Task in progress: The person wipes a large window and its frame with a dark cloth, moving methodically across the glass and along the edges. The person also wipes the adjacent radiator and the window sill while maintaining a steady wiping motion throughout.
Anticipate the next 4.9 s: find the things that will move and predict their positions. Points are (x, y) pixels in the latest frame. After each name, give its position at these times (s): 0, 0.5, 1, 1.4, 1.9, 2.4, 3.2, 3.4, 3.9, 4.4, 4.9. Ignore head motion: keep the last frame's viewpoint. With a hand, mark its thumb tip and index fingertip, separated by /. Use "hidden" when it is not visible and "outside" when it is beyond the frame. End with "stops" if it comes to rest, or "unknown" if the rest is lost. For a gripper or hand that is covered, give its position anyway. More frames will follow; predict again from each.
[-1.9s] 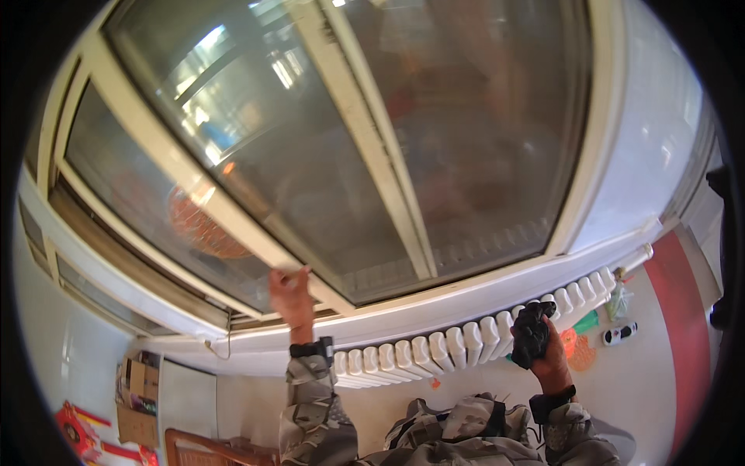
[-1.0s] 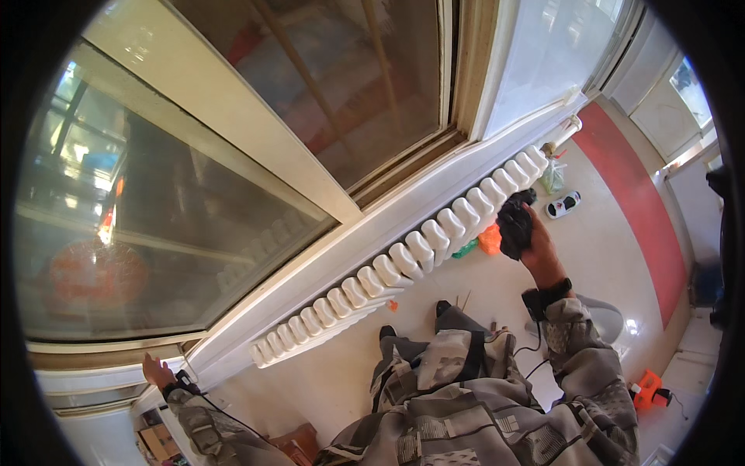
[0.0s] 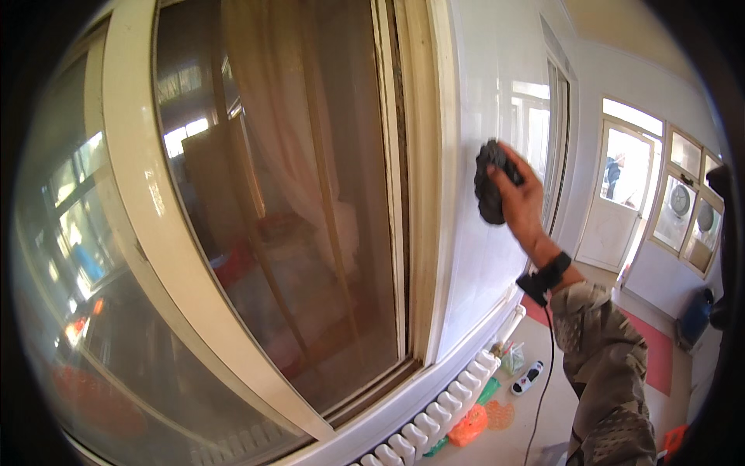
dark cloth: (491, 182) outside (408, 0) (418, 103) (427, 253) (419, 5) (431, 115) (429, 155) (432, 242) (431, 292) (425, 343)
left hand: (333, 430)/(332, 426) (330, 371)/(329, 366) (326, 370)/(325, 366) (325, 373)/(324, 369) (324, 379)/(323, 373) (315, 383)/(315, 377) (305, 394)/(305, 389) (305, 440)/(306, 435) outside outside outside
right hand: (490, 168)/(496, 146) outside (419, 16)/outside (431, 120)/(420, 96) (436, 263)/(426, 242) (421, 10)/outside (436, 128)/(434, 105) (442, 169)/(437, 144) (438, 251)/(432, 232) (437, 302)/(427, 285) (430, 349)/(422, 335)

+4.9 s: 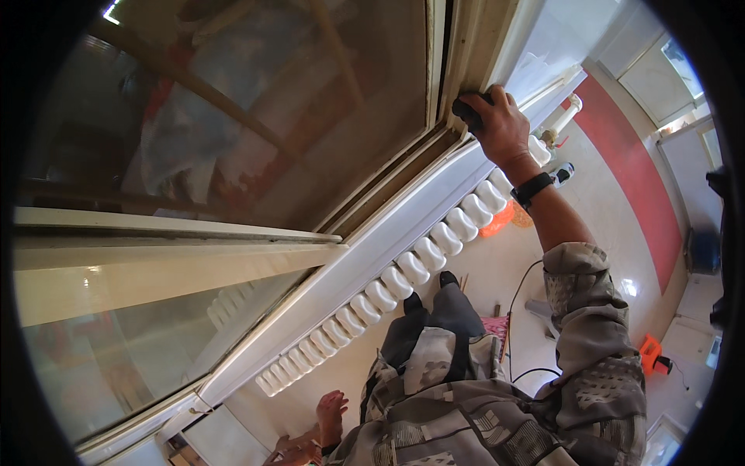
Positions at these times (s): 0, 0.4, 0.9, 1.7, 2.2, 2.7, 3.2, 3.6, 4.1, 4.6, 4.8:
dark cloth: (468, 111) (457, 145) (454, 163) (358, 264) (383, 280) (442, 215) (452, 156) (433, 172) (387, 205) (446, 163) (404, 197)
left hand: (340, 395)/(338, 392) (346, 403)/(345, 400) (355, 392)/(353, 388) (354, 347)/(348, 337) (380, 288)/(372, 266) (397, 255)/(377, 222) (394, 311)/(388, 296) (379, 324)/(373, 311) (373, 330)/(368, 319) (373, 346)/(367, 337) (370, 345)/(364, 336)
right hand: (474, 120)/(464, 98) (462, 152)/(453, 132) (453, 158)/(454, 145) (353, 245)/(347, 243) (390, 247)/(383, 260) (444, 209)/(437, 195) (448, 165)/(452, 138) (424, 183)/(434, 162) (394, 221)/(394, 197) (439, 172)/(446, 158) (398, 209)/(405, 190)

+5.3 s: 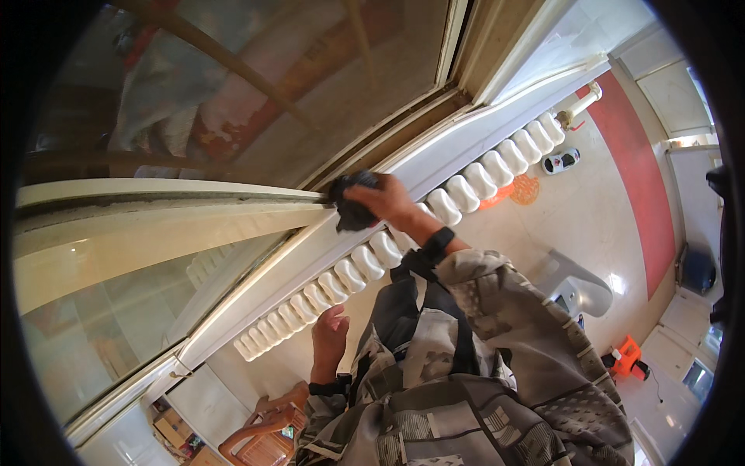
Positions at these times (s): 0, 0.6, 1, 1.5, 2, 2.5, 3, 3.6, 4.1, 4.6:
dark cloth: (353, 199) (435, 116) (436, 111) (439, 107) (418, 119) (427, 112) (435, 113) (401, 128) (443, 102) (439, 103)
left hand: (346, 319)/(340, 308) (384, 241)/(379, 222) (421, 173)/(416, 138) (421, 136)/(419, 117) (384, 153)/(384, 143) (429, 150)/(441, 119) (428, 131)/(431, 127) (387, 149)/(388, 140) (449, 123)/(452, 112) (451, 125)/(449, 112)
right hand: (351, 189)/(353, 188) (465, 100)/(458, 111) (458, 115)/(461, 94) (451, 129)/(451, 89) (451, 121)/(455, 91) (462, 130)/(453, 99) (445, 126)/(448, 101) (426, 132)/(415, 117) (486, 151)/(481, 134) (482, 175)/(483, 154)

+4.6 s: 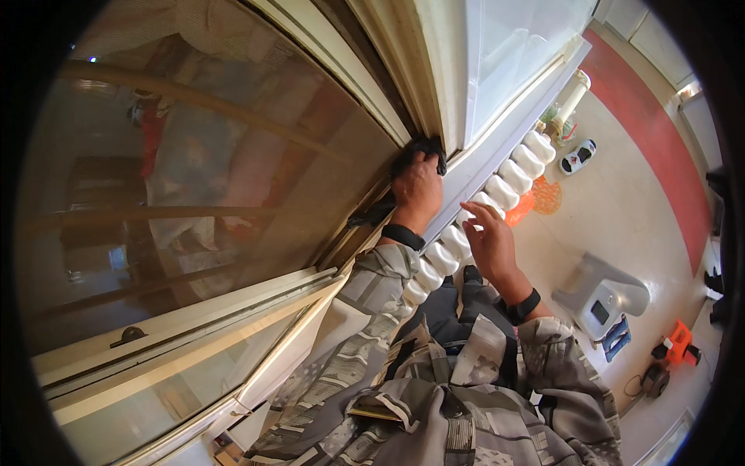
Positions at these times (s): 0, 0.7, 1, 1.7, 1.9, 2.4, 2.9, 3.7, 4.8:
dark cloth: (419, 156) (414, 155) (413, 162) (362, 222) (399, 180) (408, 179) (419, 157) (352, 242) (417, 156)
left hand: (435, 176)/(432, 162) (436, 171)/(435, 166) (422, 185)/(422, 177) (392, 216)/(391, 212) (432, 178)/(428, 179) (401, 217)/(388, 185) (415, 186)/(418, 159) (355, 265)/(354, 248) (428, 181)/(424, 158)
right hand: (467, 225)/(464, 203) (476, 251)/(472, 233) (480, 267)/(473, 253) (495, 272)/(488, 258) (494, 273)/(487, 259) (445, 234)/(429, 202) (442, 177)/(433, 146) (380, 254)/(369, 236) (436, 175)/(440, 151)

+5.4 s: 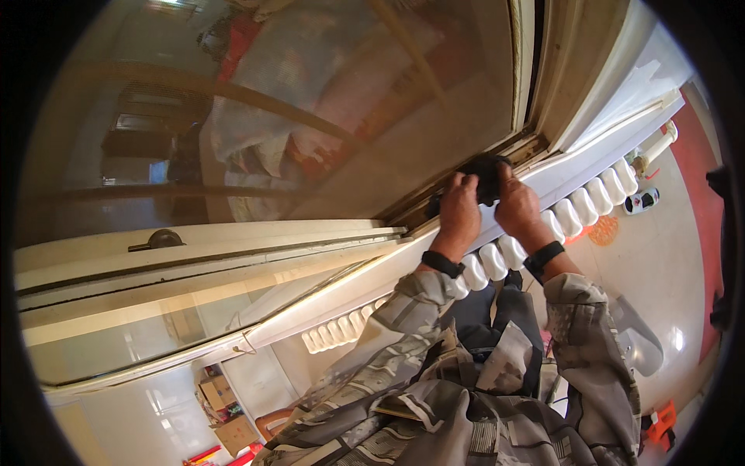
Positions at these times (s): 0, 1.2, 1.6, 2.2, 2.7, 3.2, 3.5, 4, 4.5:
dark cloth: (483, 177) (510, 152) (519, 155) (494, 160) (482, 169) (460, 186) (422, 209) (451, 193) (513, 151)
left hand: (470, 194)/(475, 177) (520, 173)/(523, 154) (500, 157)/(499, 141) (489, 185)/(480, 163) (468, 197)/(460, 171) (433, 205)/(433, 186) (426, 232)/(419, 207) (458, 207)/(450, 187) (518, 168)/(521, 143)
right hand: (505, 198)/(503, 162) (534, 170)/(530, 150) (545, 187)/(547, 145) (493, 219)/(489, 192) (499, 207)/(478, 180) (495, 201)/(479, 172) (454, 228)/(440, 204) (497, 207)/(488, 175) (532, 184)/(530, 152)

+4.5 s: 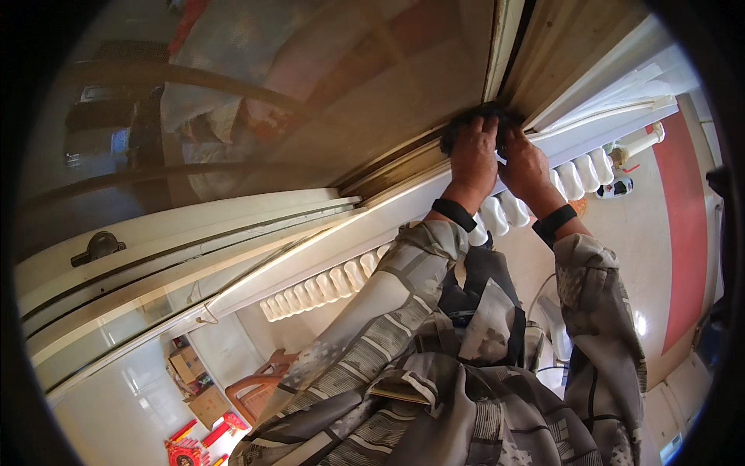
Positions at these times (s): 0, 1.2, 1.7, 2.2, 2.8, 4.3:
dark cloth: (483, 123) (379, 179) (363, 191) (361, 182) (363, 186) (488, 118)
left hand: (487, 142)/(493, 116) (360, 206)/(359, 204) (319, 243)/(315, 231) (372, 197)/(371, 184) (362, 204)/(364, 201) (512, 133)/(513, 124)
right hand: (501, 160)/(502, 127) (408, 193)/(400, 164) (384, 206)/(368, 188) (382, 195)/(374, 186) (374, 205)/(366, 195) (521, 209)/(518, 193)

